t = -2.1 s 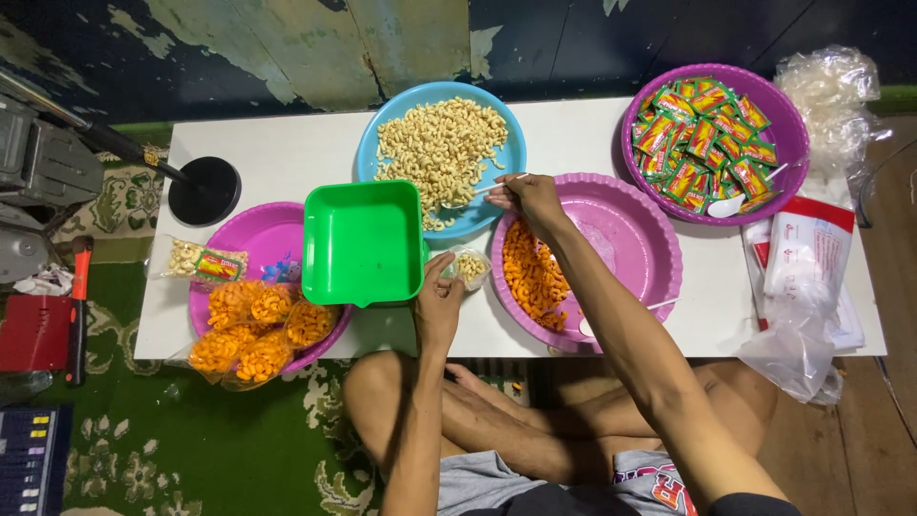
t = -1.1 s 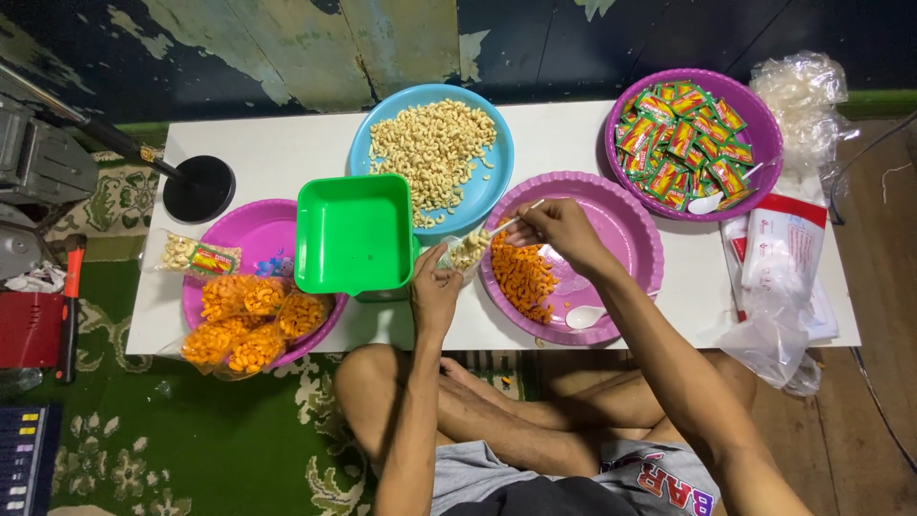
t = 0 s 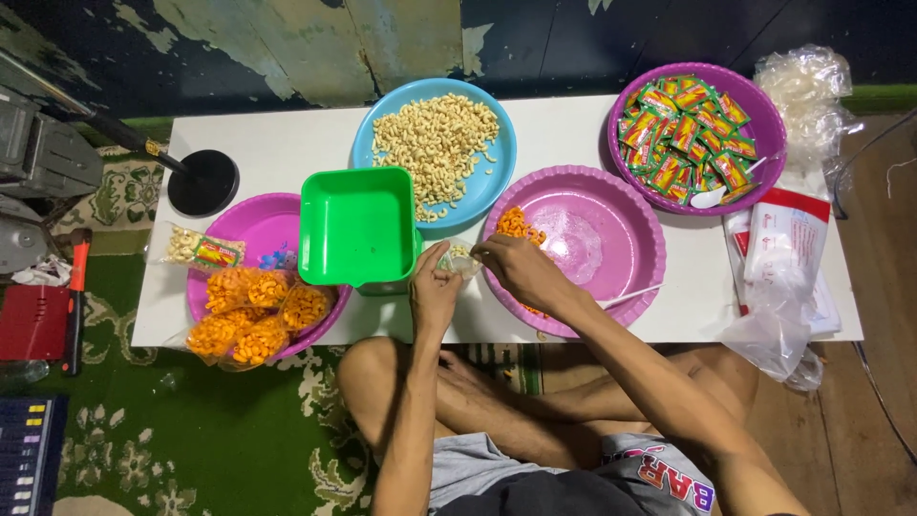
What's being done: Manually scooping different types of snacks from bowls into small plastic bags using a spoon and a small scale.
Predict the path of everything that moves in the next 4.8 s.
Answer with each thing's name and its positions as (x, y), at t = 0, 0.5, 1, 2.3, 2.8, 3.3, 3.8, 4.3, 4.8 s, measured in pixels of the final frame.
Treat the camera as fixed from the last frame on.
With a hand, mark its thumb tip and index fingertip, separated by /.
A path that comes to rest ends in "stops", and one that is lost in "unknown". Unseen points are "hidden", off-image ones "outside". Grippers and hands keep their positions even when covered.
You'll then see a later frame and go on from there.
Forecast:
white plastic spoon: (467, 257) (465, 263) (464, 257) (468, 253) (465, 253) (465, 249) (475, 249) (500, 199) (476, 177)
right hand: (485, 257)/(476, 256) (481, 266)/(474, 264) (485, 259)/(477, 255) (481, 255)/(480, 253) (480, 257)/(475, 252) (484, 259)/(475, 252) (496, 251)/(486, 242) (523, 176)/(522, 200) (488, 159)/(488, 169)

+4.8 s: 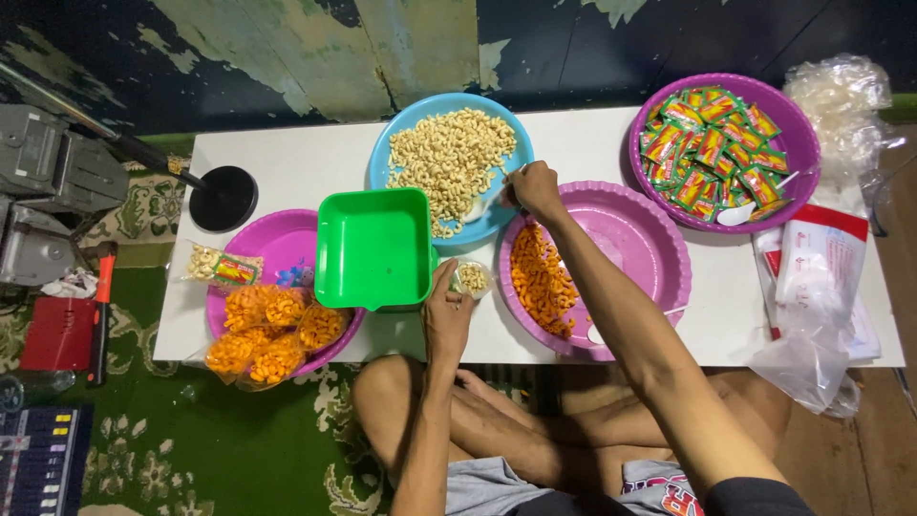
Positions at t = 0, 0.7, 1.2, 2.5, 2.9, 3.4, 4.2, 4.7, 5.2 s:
white plastic spoon: (491, 196) (477, 181) (500, 186) (486, 278) (487, 285) (492, 284) (488, 290) (489, 282) (485, 283)
right hand: (504, 178)/(505, 188) (494, 168)/(488, 176) (538, 172)/(526, 174) (503, 284)/(493, 278) (505, 290)/(497, 285) (511, 291)/(500, 285) (508, 293)/(497, 286) (510, 285)/(498, 278) (502, 290)/(494, 286)

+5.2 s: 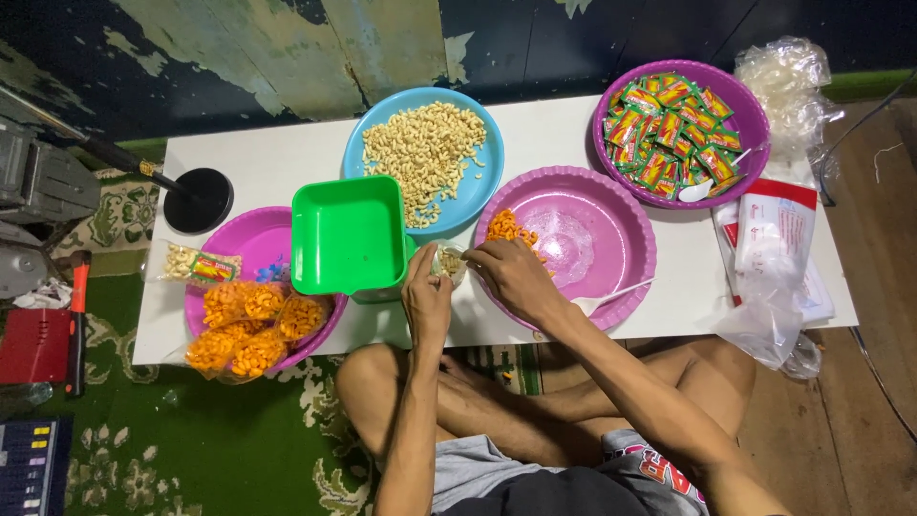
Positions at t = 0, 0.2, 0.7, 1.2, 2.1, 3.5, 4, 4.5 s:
white plastic spoon: (458, 258) (460, 259) (462, 263) (459, 268) (462, 267) (463, 265) (463, 264) (490, 186)
right hand: (475, 264)/(467, 261) (477, 268)/(470, 265) (482, 274)/(470, 266) (483, 279)/(470, 274) (479, 276)/(472, 275) (478, 271)/(470, 265) (478, 268)/(470, 263) (506, 167)/(502, 181)

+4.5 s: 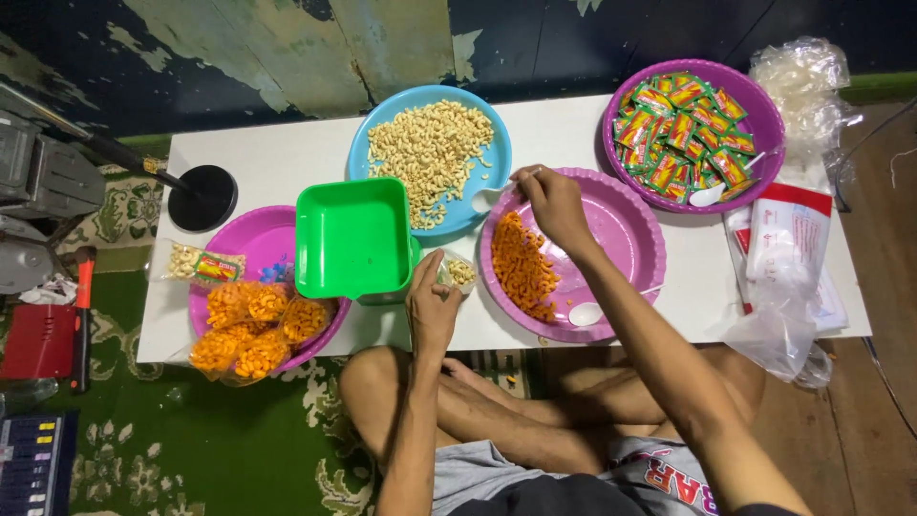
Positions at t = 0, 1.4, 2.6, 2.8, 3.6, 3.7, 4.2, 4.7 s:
white plastic spoon: (500, 192) (478, 188) (484, 181) (486, 196) (467, 260) stops
left hand: (454, 293)/(442, 252) (447, 287)/(435, 247) (453, 275)/(438, 241) (455, 277)/(438, 240) (459, 284)/(444, 242) (458, 285)/(444, 243) (459, 283)/(449, 251) (450, 287)/(441, 251)
right hand: (517, 173)/(513, 187) (485, 168)/(486, 179) (514, 166)/(501, 170) (520, 172)/(506, 181) (484, 263)/(471, 257) (484, 263)/(470, 259) (482, 271)/(473, 265) (484, 271)/(474, 267)

